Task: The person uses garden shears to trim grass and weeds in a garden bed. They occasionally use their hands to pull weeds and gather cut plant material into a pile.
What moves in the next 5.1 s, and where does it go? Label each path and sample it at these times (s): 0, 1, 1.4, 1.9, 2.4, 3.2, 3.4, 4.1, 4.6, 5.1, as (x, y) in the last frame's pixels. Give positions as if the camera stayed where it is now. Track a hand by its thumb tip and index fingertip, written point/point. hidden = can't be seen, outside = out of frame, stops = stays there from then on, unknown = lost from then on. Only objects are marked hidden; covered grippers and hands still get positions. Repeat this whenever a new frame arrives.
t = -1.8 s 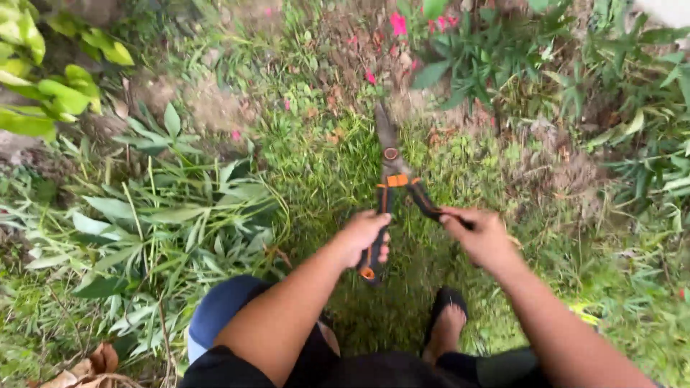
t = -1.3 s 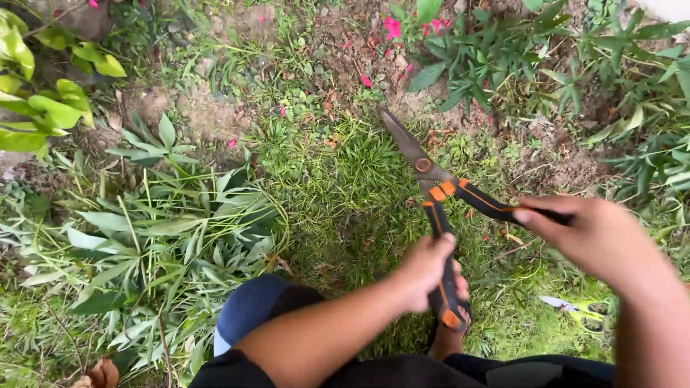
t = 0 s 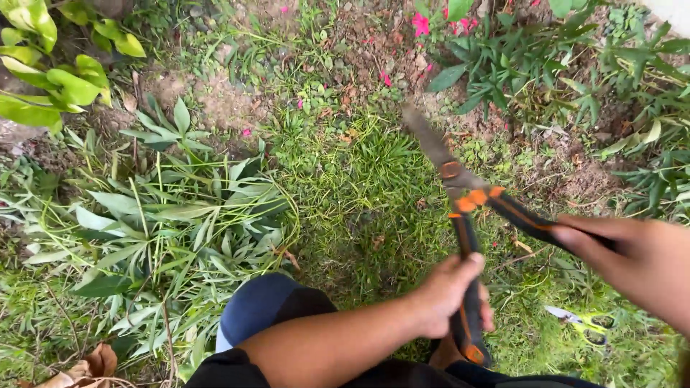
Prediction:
black and orange garden shears: (466, 193) (422, 178) (489, 201) (430, 214) (400, 221) (426, 218) (400, 214) (460, 198) (457, 200) (456, 205)
left hand: (482, 256)/(482, 269) (430, 229)/(438, 232) (483, 268)/(492, 294) (432, 266)/(431, 277) (399, 268)/(390, 273) (431, 262)/(425, 270) (397, 262)/(387, 261) (465, 253)/(462, 264) (456, 255)/(450, 264) (457, 259)/(450, 272)
right hand: (561, 236)/(551, 222) (486, 223)/(480, 199) (668, 324)/(647, 319) (564, 273)/(554, 312) (452, 278)/(448, 294) (491, 265)/(488, 261) (445, 269)/(438, 278) (538, 266)/(538, 249) (544, 272)/(537, 257) (564, 251)/(557, 239)

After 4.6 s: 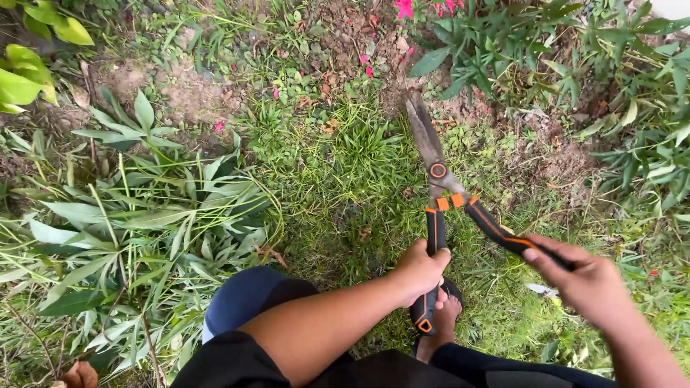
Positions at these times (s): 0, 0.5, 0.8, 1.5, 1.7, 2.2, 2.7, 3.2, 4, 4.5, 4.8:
black and orange garden shears: (446, 193) (445, 198) (404, 167) (439, 196) (420, 186) (461, 196) (423, 190) (432, 181) (462, 188) (508, 193) (503, 174)
left hand: (446, 249)/(440, 257) (448, 252)/(441, 265) (399, 209)/(394, 219) (436, 248)/(427, 257) (406, 237)/(398, 241) (440, 255)/(431, 260) (410, 243)/(403, 251) (438, 243)/(438, 241) (450, 260)/(445, 253) (503, 270)/(497, 279) (475, 233)/(471, 245)
right hand: (533, 262)/(525, 247) (552, 242)/(544, 229) (460, 216)/(462, 209) (532, 236)/(529, 230) (485, 234)/(481, 226) (569, 230)/(546, 214) (503, 223)/(492, 216) (503, 226)/(487, 211) (550, 267)/(547, 240) (660, 267)/(623, 261) (607, 202)/(600, 234)

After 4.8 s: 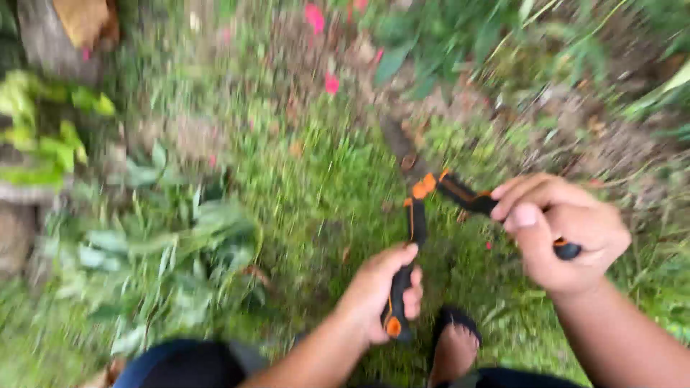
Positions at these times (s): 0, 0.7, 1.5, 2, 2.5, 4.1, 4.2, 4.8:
black and orange garden shears: (419, 179) (426, 150) (443, 159) (420, 158) (529, 155) (442, 158) (435, 164) (470, 169)
left hand: (417, 249)/(413, 264) (455, 209)/(456, 229) (478, 220)/(482, 246) (455, 256)/(433, 198) (614, 339)/(634, 328) (517, 261)/(512, 258) (491, 262)/(486, 257) (539, 282)/(553, 277)
right hand: (521, 205)/(532, 249) (541, 226)/(524, 180) (444, 137)/(430, 159) (511, 167)/(513, 151) (587, 41)/(581, 58) (550, 110)/(553, 122) (541, 164)/(537, 169) (599, 135)/(588, 157)

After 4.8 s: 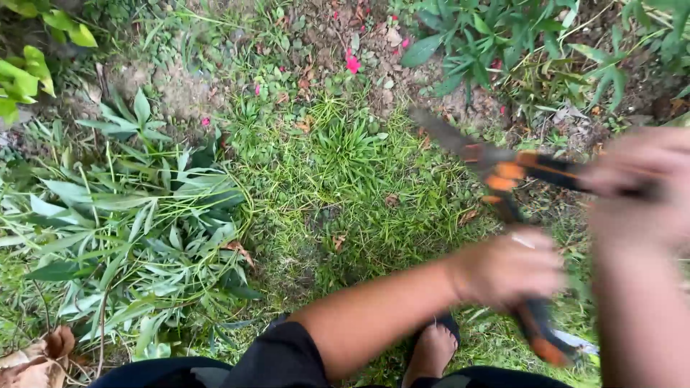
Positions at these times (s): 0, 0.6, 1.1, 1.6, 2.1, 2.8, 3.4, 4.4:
black and orange garden shears: (496, 169) (503, 180) (506, 188) (585, 157) (473, 149) (488, 149) (578, 180) (520, 199)
left hand: (555, 292)/(566, 288) (615, 316)/(606, 326) (626, 326)/(610, 333) (663, 330)/(675, 330) (513, 246)/(524, 241) (548, 261)/(539, 256) (652, 358)/(662, 353) (629, 360)/(628, 365)
right hand: (639, 153)/(622, 174) outside unknown

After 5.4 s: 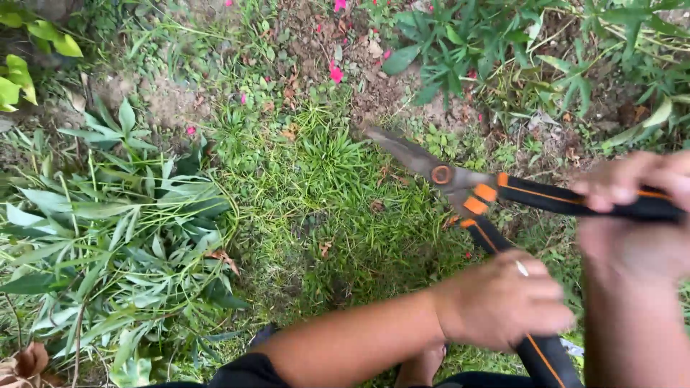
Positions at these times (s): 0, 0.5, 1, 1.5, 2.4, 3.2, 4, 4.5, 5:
black and orange garden shears: (470, 192) (446, 163) (488, 173) (466, 155) (480, 161) (475, 148) (512, 181) (447, 163) (484, 145)
left hand: (549, 318)/(553, 319) (475, 265)/(481, 263) (555, 301)/(557, 304) (479, 259)/(488, 260) (517, 281)/(512, 281) (506, 266)/(506, 270) (564, 347)/(559, 344) (460, 246)/(468, 252) (539, 278)/(537, 283)
right hand: (657, 179)/(638, 190) (549, 184)/(546, 187) (648, 159)/(627, 170) (597, 161)/(591, 170) (608, 171)/(610, 177) (596, 147)/(589, 159) (573, 309)/(585, 294) (562, 166)/(559, 175) (649, 166)/(620, 186)

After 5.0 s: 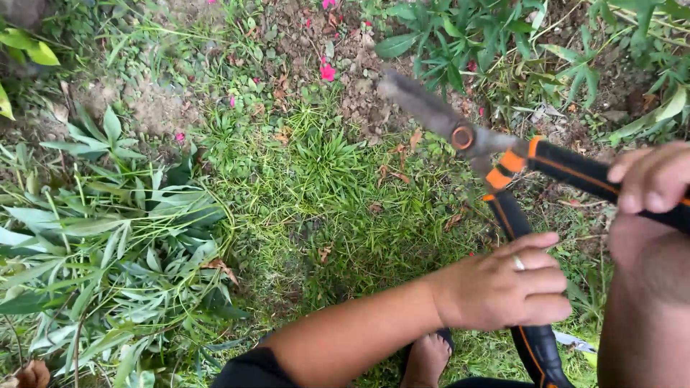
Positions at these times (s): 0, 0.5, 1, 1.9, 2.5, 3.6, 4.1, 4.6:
black and orange garden shears: (495, 162) (441, 146) (456, 179) (410, 170) (407, 165) (476, 170) (461, 140) (445, 162)
left hand: (555, 303)/(553, 308) (459, 242)/(469, 242) (494, 281)/(501, 273) (328, 158)/(305, 135) stops
right hand: (679, 192)/(645, 210) (576, 128)/(572, 139) (515, 248)/(530, 242) (466, 221)/(438, 193) (406, 185)/(414, 168) (489, 233)/(490, 158) (465, 200)/(489, 139) (450, 205)/(455, 157)

